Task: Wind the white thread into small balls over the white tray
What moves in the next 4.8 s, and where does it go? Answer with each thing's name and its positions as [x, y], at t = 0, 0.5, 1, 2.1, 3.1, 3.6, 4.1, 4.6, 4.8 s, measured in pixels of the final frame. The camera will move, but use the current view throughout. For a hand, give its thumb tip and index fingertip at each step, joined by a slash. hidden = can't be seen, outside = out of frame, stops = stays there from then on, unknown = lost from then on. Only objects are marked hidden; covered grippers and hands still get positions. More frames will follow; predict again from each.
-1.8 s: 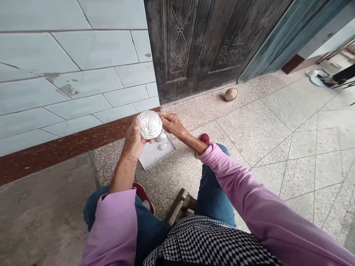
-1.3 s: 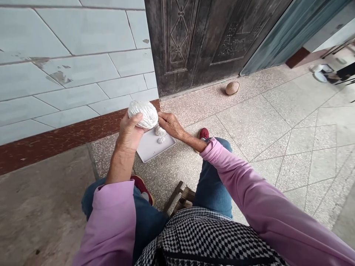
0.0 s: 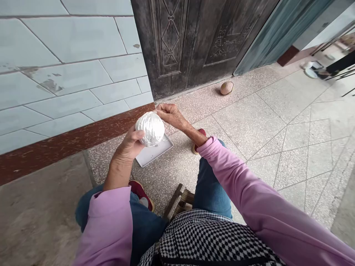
large white thread ball: [150, 129] [132, 119] hidden [150, 129] [128, 122] [139, 128] [151, 134] [137, 124] [129, 121]
left hand: [146, 128]/[152, 115] [129, 114]/[133, 114] unknown
right hand: [144, 106]/[159, 116] [143, 127]/[151, 131] [137, 126]/[153, 131] [141, 109]/[160, 116] [142, 141]/[144, 145] [154, 124]/[158, 128] [143, 109]/[160, 116] [143, 114]/[150, 119] [142, 117]/[146, 122]

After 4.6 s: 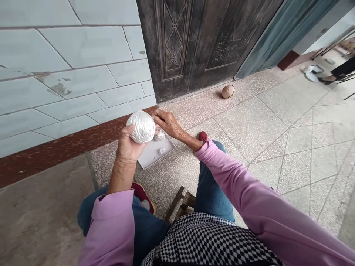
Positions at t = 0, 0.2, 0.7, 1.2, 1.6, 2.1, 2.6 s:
large white thread ball: [141, 126] [133, 123] [117, 121] [111, 121] [111, 120] [65, 124] outside
left hand: [133, 122]/[138, 114] [126, 118]/[133, 113] [100, 115]/[118, 111] [95, 115]/[109, 110] [83, 117]/[107, 113] outside/[52, 113] outside
right hand: [147, 117]/[154, 121] [146, 119]/[150, 124] [141, 119]/[152, 130] [146, 130]/[145, 132] [126, 117]/[131, 117] [133, 126]/[148, 130] [183, 106]/[187, 108]

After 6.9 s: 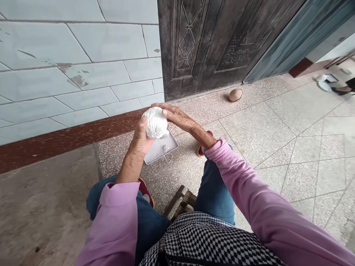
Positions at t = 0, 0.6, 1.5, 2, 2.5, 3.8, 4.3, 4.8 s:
large white thread ball: [155, 123] [143, 118] [148, 118] [150, 120] [148, 120] [144, 119] [143, 119] [148, 119]
left hand: [141, 112]/[156, 110] [124, 109]/[144, 111] [132, 108]/[149, 111] [147, 114]/[147, 111] [136, 109]/[146, 112] [136, 110]/[141, 112] [132, 110]/[143, 113] [138, 112]/[149, 111]
right hand: [153, 110]/[152, 109] [152, 126]/[150, 120] [143, 122]/[147, 112] [146, 131]/[147, 114] [156, 117]/[159, 122] [147, 125]/[157, 131] [140, 124]/[155, 129] [148, 119]/[162, 122]

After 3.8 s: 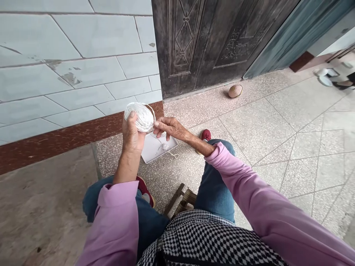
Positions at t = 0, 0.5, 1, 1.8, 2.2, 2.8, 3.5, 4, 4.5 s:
large white thread ball: [140, 117] [140, 117] [144, 117] [151, 120] [150, 120] [157, 124] [156, 123] [146, 119] [151, 122]
left hand: [132, 108]/[137, 110] [127, 108]/[140, 111] [134, 110]/[145, 109] [144, 113]/[152, 111] [142, 111]/[150, 111] [149, 115]/[159, 112] [147, 112]/[158, 113] [130, 107]/[144, 109] unknown
right hand: [144, 124]/[155, 130] [137, 123]/[153, 128] [145, 117]/[159, 121] [149, 102]/[161, 111] [153, 102]/[157, 104] [150, 101]/[161, 111] [150, 99]/[162, 112] [154, 120]/[159, 126] [145, 132]/[155, 137]

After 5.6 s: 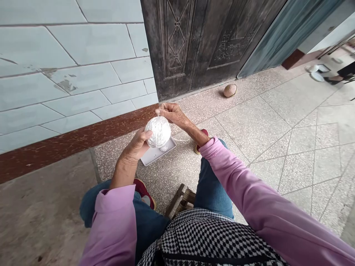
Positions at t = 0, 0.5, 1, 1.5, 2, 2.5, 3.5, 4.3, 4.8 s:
large white thread ball: [158, 132] [138, 121] [153, 128] [148, 122] [127, 119] [145, 131] [111, 126] [106, 111] hidden
left hand: [154, 129]/[160, 119] [135, 117]/[136, 111] [158, 131]/[155, 120] [140, 121]/[147, 111] [124, 116]/[124, 117] [147, 133]/[145, 121] [116, 123]/[104, 118] [98, 107]/[99, 108] unknown
right hand: [142, 110]/[164, 115] [144, 125]/[156, 130] [151, 109]/[165, 119] [147, 108]/[161, 117] [144, 133]/[149, 139] [141, 116]/[155, 121] [101, 122]/[115, 130] [124, 128]/[125, 128] [133, 116]/[141, 121]

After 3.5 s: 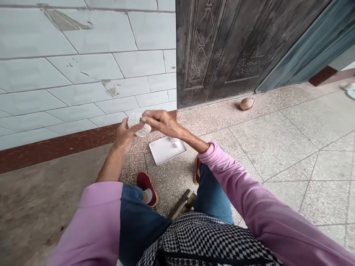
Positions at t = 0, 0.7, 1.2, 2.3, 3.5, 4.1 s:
large white thread ball: [139, 124] [137, 112] hidden [162, 127] hidden [166, 125]
left hand: [143, 122]/[134, 117] [134, 108]/[133, 110] unknown
right hand: [135, 120]/[143, 127] [148, 127]/[148, 128] [157, 118]/[162, 123] [156, 109]/[169, 115] [157, 119]/[166, 123] [159, 107]/[174, 113]

